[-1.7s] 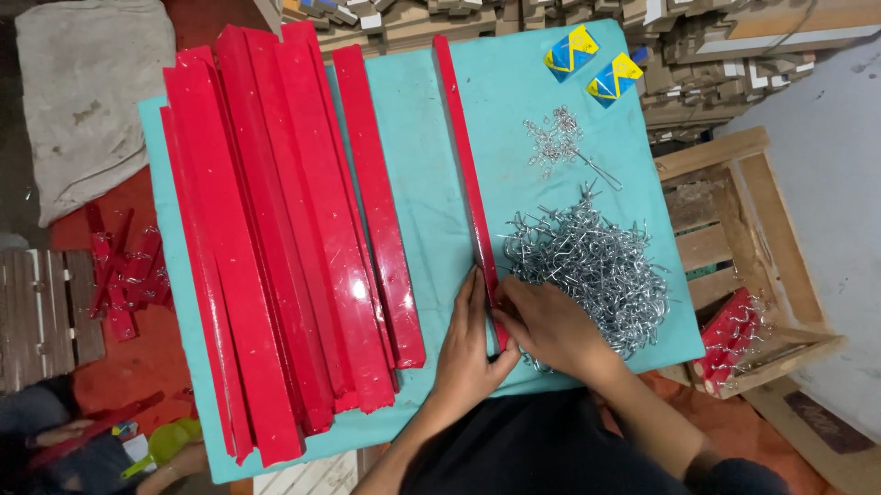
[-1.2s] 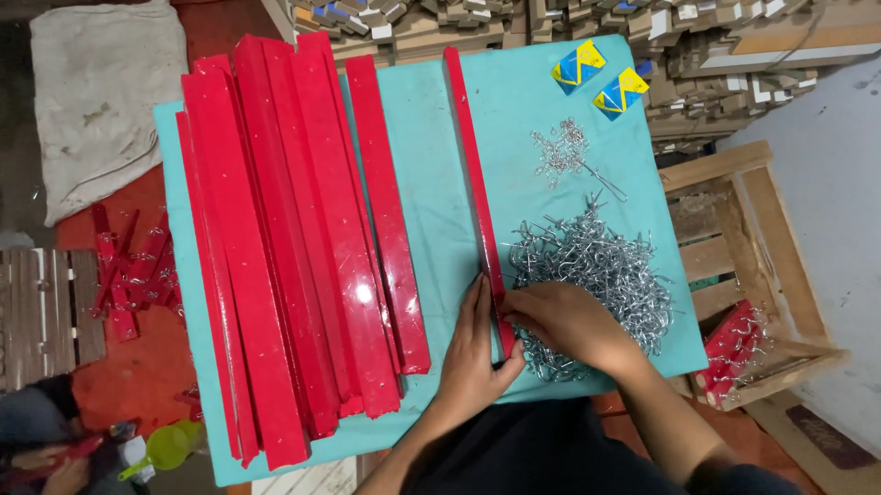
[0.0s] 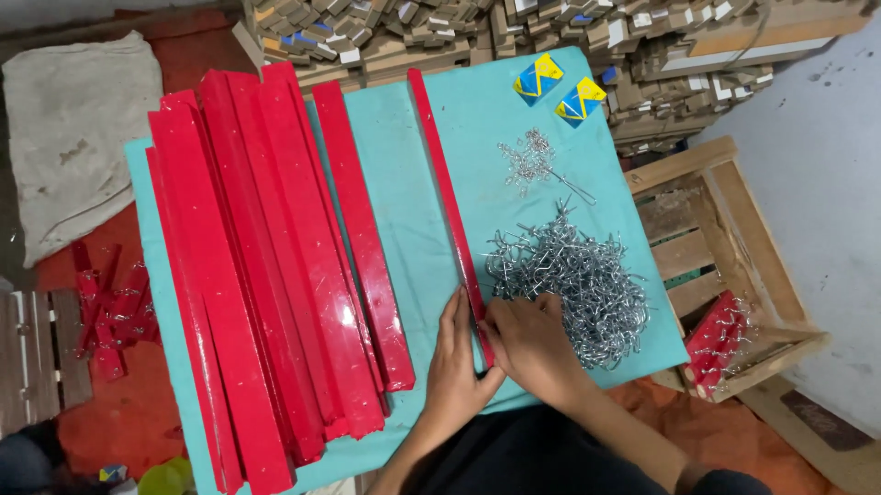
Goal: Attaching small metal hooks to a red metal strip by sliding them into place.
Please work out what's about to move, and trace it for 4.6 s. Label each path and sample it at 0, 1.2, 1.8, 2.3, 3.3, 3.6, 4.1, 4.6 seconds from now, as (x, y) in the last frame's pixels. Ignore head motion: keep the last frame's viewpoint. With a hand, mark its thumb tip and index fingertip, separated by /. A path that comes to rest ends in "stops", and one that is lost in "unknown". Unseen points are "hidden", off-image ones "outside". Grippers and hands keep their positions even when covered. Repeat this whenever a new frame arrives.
right hand: (486, 320)/(496, 331) (504, 322)/(480, 322) (485, 315)/(495, 325) (500, 330)/(483, 321) (498, 325)/(478, 319) (485, 318)/(492, 317) (497, 326)/(481, 318) (480, 326)/(496, 332)

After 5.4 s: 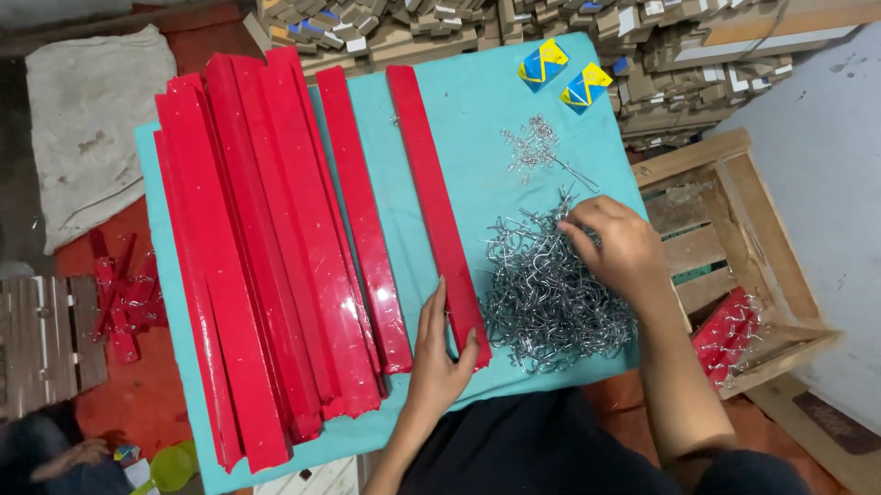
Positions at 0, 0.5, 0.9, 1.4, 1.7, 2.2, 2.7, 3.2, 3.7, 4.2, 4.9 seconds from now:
silver metal hook: (563, 224) (518, 302) (486, 323) (480, 336) (483, 342) (480, 344) stops
silver metal hook: hidden hidden hidden hidden hidden hidden hidden hidden (538, 270) (556, 266) (481, 302)
left hand: (471, 332)/(444, 281) (501, 364)/(461, 293) (495, 366)/(462, 294) (494, 367)/(461, 298) (503, 370)/(462, 297) (501, 375)/(482, 318) (504, 373)/(481, 311) (497, 370)/(483, 314) (486, 332)/(494, 294) (524, 317)/(523, 278) (489, 326)/(496, 325)
right hand: (563, 226)/(569, 224) (518, 310)/(516, 303) (488, 338)/(481, 326) (488, 335)/(480, 335) (492, 335)/(477, 341) (483, 347)/(481, 347) (495, 337)/(484, 313) (512, 283)/(517, 282) (544, 264)/(538, 263) (568, 244)/(565, 249) (498, 312)/(483, 300)

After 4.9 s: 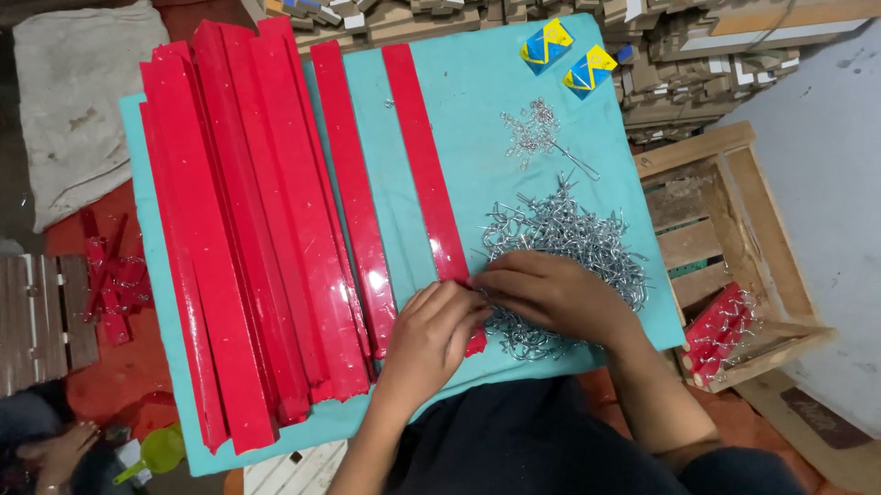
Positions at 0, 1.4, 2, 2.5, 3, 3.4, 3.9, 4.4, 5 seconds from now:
silver metal hook: (475, 285) (457, 253) (448, 254) hidden hidden hidden (450, 254) stops
silver metal hook: hidden hidden hidden hidden hidden (563, 226) (488, 267) (463, 263) (445, 216)
left hand: (483, 309)/(490, 308) (433, 314)/(449, 264) (434, 314)/(439, 255) (441, 304)/(460, 249) (439, 303)/(457, 249) (463, 292)/(469, 254) (485, 284)/(484, 269) (465, 285)/(456, 282) (445, 283)/(421, 228)
right hand: (493, 295)/(477, 282) (471, 258)/(463, 254) (463, 262)/(451, 254) (463, 261)/(459, 251) (515, 274)/(510, 272) (569, 220)/(564, 218) (508, 258)/(504, 225) (473, 276)/(458, 265) (460, 218)/(436, 211)

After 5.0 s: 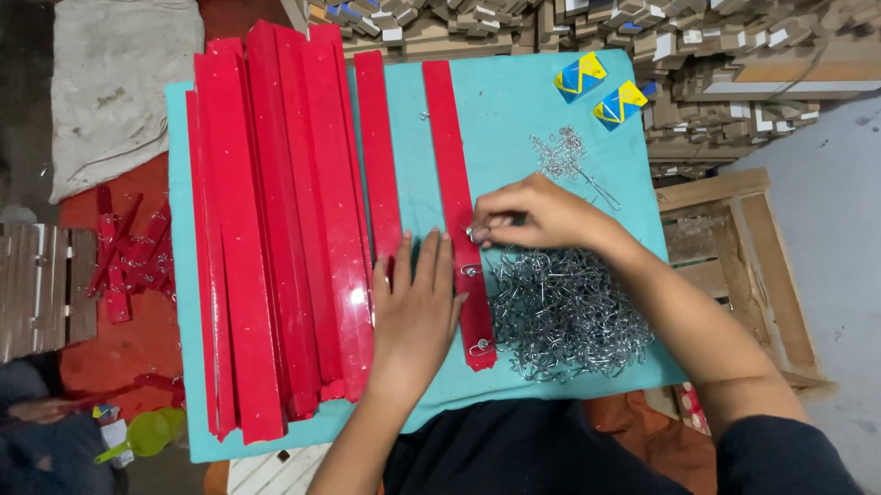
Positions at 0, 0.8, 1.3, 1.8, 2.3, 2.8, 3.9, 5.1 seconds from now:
silver metal hook: (472, 232) (471, 198) (461, 189) hidden hidden hidden (459, 194) (459, 194)
silver metal hook: hidden hidden hidden hidden hidden (520, 201) (526, 231) (468, 117)
silver metal hook: hidden hidden hidden hidden hidden hidden (506, 222) (456, 223)
left hand: (463, 297)/(446, 241) (497, 255)/(456, 214) (483, 240)/(448, 197) (479, 236)/(463, 189) (485, 237)/(464, 188) (485, 238)/(466, 189) (506, 237)/(507, 240) (442, 234)/(448, 242)
right hand: (485, 236)/(462, 227) (484, 199)/(469, 193) (467, 202)/(465, 199) (465, 203)/(467, 200) (517, 235)/(529, 234) (535, 202)/(521, 209) (522, 251)/(507, 224) (464, 120)/(464, 122)

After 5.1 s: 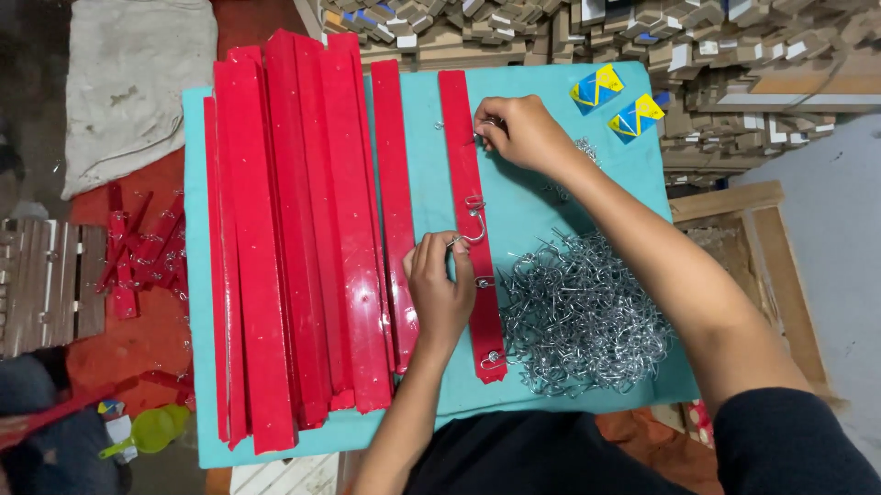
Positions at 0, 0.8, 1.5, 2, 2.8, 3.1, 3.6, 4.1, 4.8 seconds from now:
silver metal hook: (485, 127) (474, 136) (473, 136) (471, 135) hidden hidden (471, 138) stops
right hand: (480, 130)/(480, 132) (478, 127)/(478, 132) (477, 137)/(470, 127) (478, 139)/(468, 130) (474, 136)/(464, 138) (472, 140)/(467, 142) (490, 165)/(450, 125) (469, 144)/(475, 139) (470, 245)/(465, 232)

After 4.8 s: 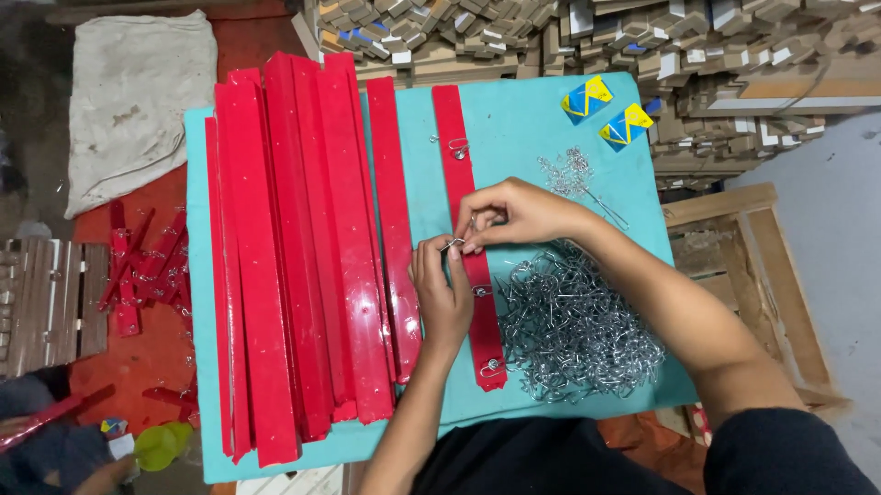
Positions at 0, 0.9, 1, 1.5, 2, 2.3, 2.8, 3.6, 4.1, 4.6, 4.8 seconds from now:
long red strip: (469, 237) (465, 241) (466, 242) (466, 241) (467, 240) (466, 239) (469, 244) (465, 247) (462, 236) (469, 218) (468, 216)
silver metal hook: (491, 367) (491, 367) (491, 367) (491, 367) (491, 367) (491, 367) (491, 367) hidden hidden (482, 379) (473, 381)
silver metal hook: (482, 290) (482, 290) (482, 290) (482, 290) (482, 290) (482, 290) (480, 298) (477, 311) (474, 310) (483, 312) (481, 312)
silver metal hook: (458, 148) (458, 148) (458, 148) (458, 148) (458, 148) (458, 148) (458, 148) (453, 158) (451, 156) (472, 134) (477, 128)
silver metal hook: (461, 238) (465, 90) (464, 90) hidden hidden hidden hidden (449, 107) (459, 91) (470, 73) (475, 64)
left hand: (450, 252)/(456, 246) (465, 258)/(468, 237) (464, 257)/(467, 238) (465, 257)/(469, 237) (466, 255)/(470, 236) (465, 254)/(470, 237) (473, 259)/(476, 240) (511, 354)/(451, 299) (518, 358)/(442, 292) (507, 362)/(453, 307) (496, 356)/(445, 301)
right hand: (464, 255)/(459, 243) (476, 88)/(465, 86) (474, 87)/(464, 85) (460, 93)/(453, 89) (459, 97)/(454, 92) (466, 93)/(459, 91) (459, 96)/(458, 97) (452, 47)/(445, 84) (399, 39)/(425, 51) outside/(439, 57) (453, 2)/outside

